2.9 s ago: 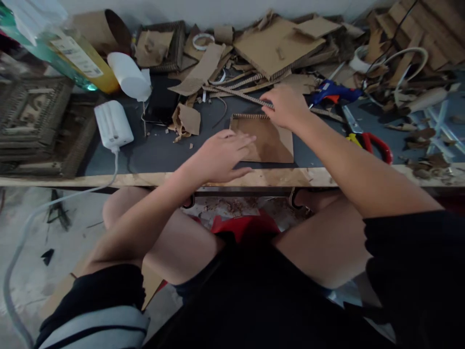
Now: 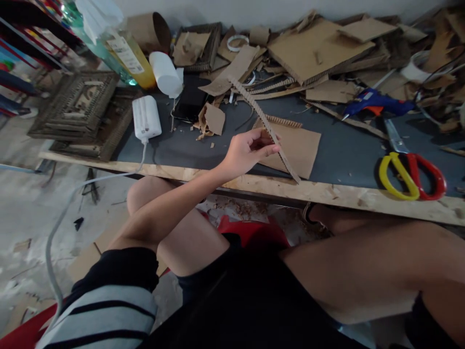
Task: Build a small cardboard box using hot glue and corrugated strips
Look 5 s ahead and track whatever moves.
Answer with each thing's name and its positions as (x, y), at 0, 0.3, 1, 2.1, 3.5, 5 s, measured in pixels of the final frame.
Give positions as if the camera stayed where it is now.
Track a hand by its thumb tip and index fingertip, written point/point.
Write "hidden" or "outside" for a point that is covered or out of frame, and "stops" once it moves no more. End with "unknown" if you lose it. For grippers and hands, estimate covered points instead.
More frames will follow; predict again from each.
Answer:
long corrugated cardboard strip: (267, 126) (266, 122) (269, 132) (272, 139) (272, 134) (278, 121)
left hand: (283, 148)/(278, 140) (284, 149)/(279, 140) (284, 147)/(281, 142) (275, 151)/(272, 145) (282, 157)/(272, 149) (287, 141)/(280, 135)

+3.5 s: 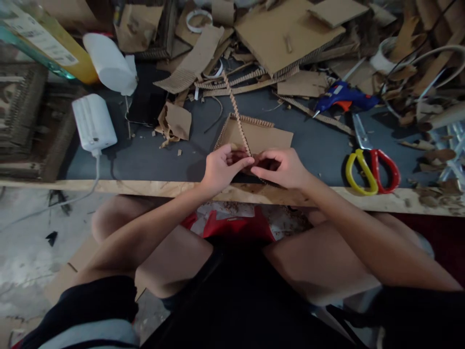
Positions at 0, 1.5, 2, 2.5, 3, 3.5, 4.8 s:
long corrugated cardboard strip: (243, 138) (249, 123) (251, 123) (242, 108) (249, 110) (256, 110) (268, 104)
left hand: (254, 162)/(245, 154) (259, 144)/(252, 138) (268, 149)/(253, 140) (259, 145)/(252, 136) (263, 142)/(259, 138) (270, 143)/(265, 143) (265, 150)/(269, 143)
right hand: (248, 171)/(254, 170) (262, 145)/(258, 143) (258, 153)/(257, 153) (256, 152)/(256, 150) (258, 147)/(257, 150) stops

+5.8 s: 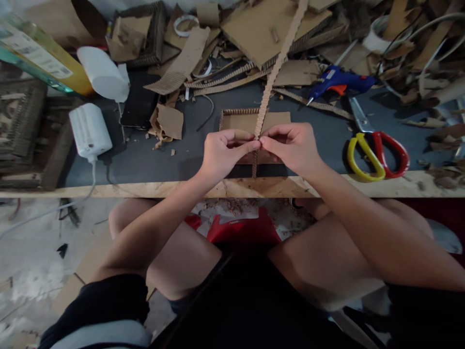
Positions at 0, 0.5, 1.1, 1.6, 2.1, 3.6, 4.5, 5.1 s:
long corrugated cardboard strip: (267, 95) (276, 98) (278, 97) (278, 104) (281, 103) (245, 112) (243, 102) (253, 105)
left hand: (269, 148)/(253, 139) (271, 154)/(255, 145) (273, 154)/(256, 146) (274, 155)/(258, 147) (271, 147)/(257, 150) (268, 142)/(261, 143) (260, 131)/(255, 141) (264, 141)/(256, 148)
right hand: (251, 139)/(258, 146) (255, 146)/(261, 149) (256, 148)/(262, 149) (262, 149)/(267, 150) (259, 146)/(268, 149) (255, 138)/(263, 144) (262, 139)/(260, 140) (263, 147)/(261, 148)

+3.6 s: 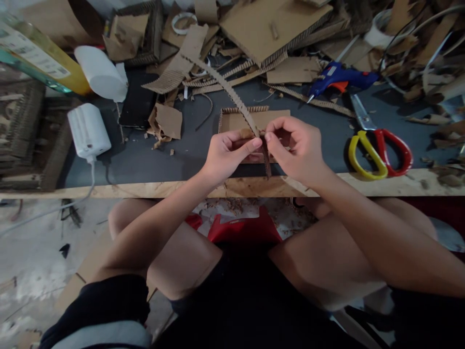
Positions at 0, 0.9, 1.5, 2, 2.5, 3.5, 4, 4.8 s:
long corrugated cardboard strip: (243, 111) (242, 100) (252, 103) (246, 109) (251, 119) (262, 113) (260, 137) (272, 130)
left hand: (268, 141)/(261, 142) (260, 129)/(254, 139) (263, 139)/(256, 147) (262, 132)/(254, 143) (261, 133)/(253, 147) (263, 134)/(256, 144) (274, 147)/(258, 154) (256, 152)/(250, 158)
right hand: (254, 136)/(263, 143) (262, 138)/(259, 138) (262, 146)/(261, 147) (262, 142)/(257, 144) (263, 146)/(262, 152) (266, 139)/(259, 137) (267, 144)/(265, 148) (303, 113)/(302, 113)

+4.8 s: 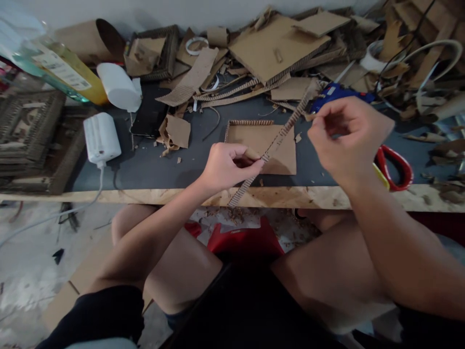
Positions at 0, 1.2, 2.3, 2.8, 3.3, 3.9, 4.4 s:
long corrugated cardboard strip: (276, 143) (264, 146) (259, 152) (269, 144) (262, 132) (259, 139) (268, 150)
cardboard box base with corrugated walls: (261, 146) (261, 146) (261, 146) (261, 146) (249, 151) (263, 145) (263, 145)
left hand: (261, 163)/(255, 169) (262, 157)/(258, 166) (261, 163)/(238, 174) (259, 157)/(240, 171) (255, 146)/(248, 155) (239, 149)/(232, 161) (246, 155)/(234, 166)
right hand: (305, 129)/(305, 129) (269, 156)/(264, 160) (270, 159)/(263, 161) (278, 145)/(274, 151) (256, 168)/(254, 148) (294, 140)/(293, 125) (293, 146)/(290, 149)

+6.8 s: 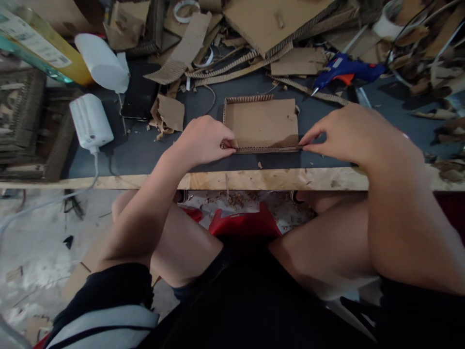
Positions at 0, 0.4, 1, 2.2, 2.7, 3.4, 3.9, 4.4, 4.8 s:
long corrugated cardboard strip: (265, 150) (265, 158) (267, 152) (246, 105) (238, 95) (193, 58) (225, 88) (224, 91) (210, 94)
scissors with red and yellow handles: (364, 100) (364, 100) (364, 100) hidden hidden (286, 132) (272, 138) (269, 136) (270, 115)
left hand: (231, 148)/(231, 150) (240, 142)/(240, 141) (262, 154)/(255, 161) (241, 106)/(243, 120) (232, 98)/(235, 108) (180, 54)/(192, 79) (225, 76)/(222, 99) (231, 82)/(225, 99) (219, 77)/(221, 88)
right hand: (298, 144)/(302, 147) (296, 150)/(294, 151) (264, 159)/(270, 159) unknown

